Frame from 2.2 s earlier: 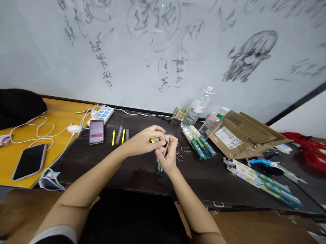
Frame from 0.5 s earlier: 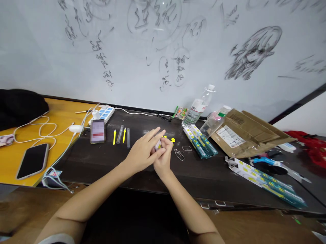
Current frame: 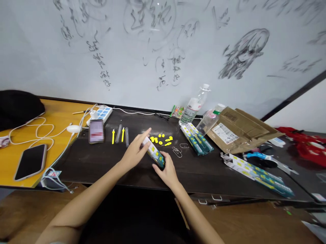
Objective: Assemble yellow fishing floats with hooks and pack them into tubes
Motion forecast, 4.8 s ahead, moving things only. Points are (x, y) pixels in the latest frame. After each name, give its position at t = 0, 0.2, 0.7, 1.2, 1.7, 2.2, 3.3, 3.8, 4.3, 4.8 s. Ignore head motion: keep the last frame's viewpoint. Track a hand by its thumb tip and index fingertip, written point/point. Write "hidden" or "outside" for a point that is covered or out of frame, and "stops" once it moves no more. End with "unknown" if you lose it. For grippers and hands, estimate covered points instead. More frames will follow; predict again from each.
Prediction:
green and white long box: (154, 152) (156, 146) (191, 133) (193, 135) stops
yellow float stem: (123, 135) (123, 135) (123, 135) (123, 135) (123, 135) (123, 135) (123, 135) (123, 135) (138, 134) (134, 137)
left hand: (149, 143)/(151, 129) (147, 135)/(141, 122) (150, 145)/(152, 137) (150, 145)/(152, 138) (151, 146)/(153, 140) (151, 146)/(154, 141) (136, 136)/(138, 134) (124, 136)/(121, 136) (137, 136)/(135, 137) (134, 134)/(133, 136)
right hand: (154, 164)/(160, 152) (165, 163)/(167, 154) (194, 143)/(199, 141) (198, 144)/(207, 142) (203, 148)/(210, 142) (206, 153)/(201, 143) (162, 146)/(157, 137) (142, 151)/(136, 151) (148, 143)/(148, 134) (142, 150)/(140, 147)

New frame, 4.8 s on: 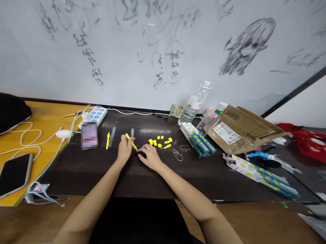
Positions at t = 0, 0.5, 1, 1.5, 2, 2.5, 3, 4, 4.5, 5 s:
yellow float stem: (131, 142) (130, 145) (133, 142) (146, 151) (145, 152) (145, 152) (144, 151) (144, 152) (151, 158) (147, 152)
clear plastic tube: (132, 135) (122, 135) (118, 138) stops
left hand: (131, 139)/(129, 141) (129, 141)/(129, 142) (134, 141)/(133, 141) (147, 151)/(148, 151) (147, 152)/(148, 152) (147, 152)/(147, 152) (147, 152)/(147, 152) (147, 153)/(148, 153) (153, 158)/(155, 156) (149, 153)/(151, 151)
right hand: (140, 155)/(138, 152) (162, 139)/(158, 139) (186, 133)/(183, 134) (172, 144)/(171, 143) (165, 150)/(163, 147) (164, 148)/(162, 145) (158, 151)/(158, 149) (166, 149)/(163, 148) (166, 139)/(163, 138) (157, 147)/(156, 146)

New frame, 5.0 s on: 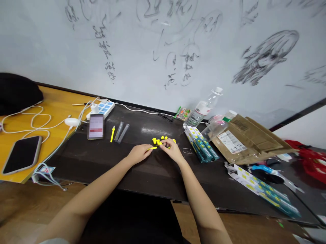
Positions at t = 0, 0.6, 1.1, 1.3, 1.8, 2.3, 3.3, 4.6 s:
yellow ring cap: (160, 144) (153, 147) hidden hidden hidden hidden hidden hidden
thin loop of line: hidden hidden hidden hidden hidden hidden (179, 154) (178, 146)
right hand: (160, 146)/(160, 144) (152, 151)/(151, 147) (176, 146)/(174, 144) (171, 151)/(169, 149) (160, 150)/(160, 149) (166, 151)/(165, 150) (183, 153)/(182, 152) (182, 144)/(183, 143)

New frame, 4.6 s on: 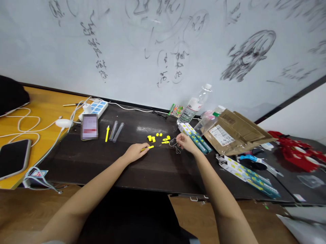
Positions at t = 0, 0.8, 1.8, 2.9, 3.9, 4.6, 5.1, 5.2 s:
left hand: (149, 149)/(149, 150) (149, 149)/(150, 149) (148, 148)/(148, 149) (145, 145)/(148, 146) (145, 151)/(144, 154) stops
right hand: (177, 140)/(178, 140) (170, 149)/(171, 148) (146, 147)/(150, 147) (150, 146)/(150, 149) (147, 149)/(148, 152) (148, 151)/(151, 153) stops

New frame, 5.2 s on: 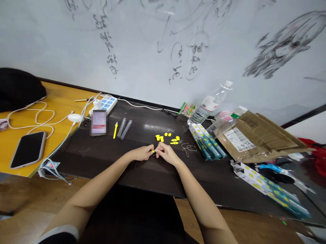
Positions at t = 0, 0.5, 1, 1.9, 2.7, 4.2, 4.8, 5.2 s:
yellow float stem: (151, 152) (151, 152) (150, 152) (150, 149) (153, 139) (145, 137) (146, 140) (143, 138)
yellow ring cap: hidden hidden hidden hidden (148, 135) (144, 146) (145, 149) (140, 147)
left hand: (154, 152)/(152, 154) (156, 151)/(154, 152) (157, 148)/(154, 150) (155, 141)/(159, 140) (146, 131)/(148, 131) (145, 130)/(147, 128) (149, 134)/(147, 132) (146, 130)/(146, 129)
right hand: (155, 150)/(158, 152) (155, 149)/(159, 151) (156, 146)/(160, 149) (158, 144)/(156, 146) (160, 142)/(161, 145) (151, 151)/(147, 149) (149, 154)/(146, 151) (158, 144)/(155, 144)

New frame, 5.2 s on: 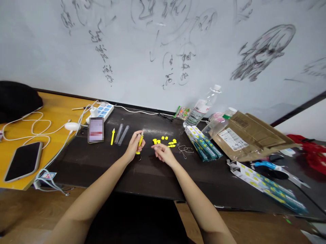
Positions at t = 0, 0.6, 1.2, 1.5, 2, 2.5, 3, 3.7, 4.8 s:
yellow float stem: (140, 143) (139, 150) (141, 148) (143, 152) stops
yellow ring cap: (138, 152) (136, 159) hidden hidden hidden hidden hidden hidden (139, 162)
flat yellow float tip: (172, 146) (172, 146) (165, 144) (155, 146) (154, 148) (157, 150) (156, 151) (158, 150) (150, 135)
left hand: (143, 135)/(144, 134) (147, 139)/(147, 141) (148, 143)/(147, 143) (150, 147)/(150, 149) (150, 148)/(151, 149) (151, 148)/(152, 152) (151, 148)/(152, 150) (153, 147)/(150, 149) (148, 140)/(149, 142)
right hand: (156, 148)/(153, 148) (180, 144)/(176, 142) (165, 142)/(169, 144) (156, 146)/(158, 149) (155, 148)/(156, 151) (156, 147)/(158, 152) (155, 148)/(155, 152) (154, 149)/(157, 152) (142, 146)/(137, 142)

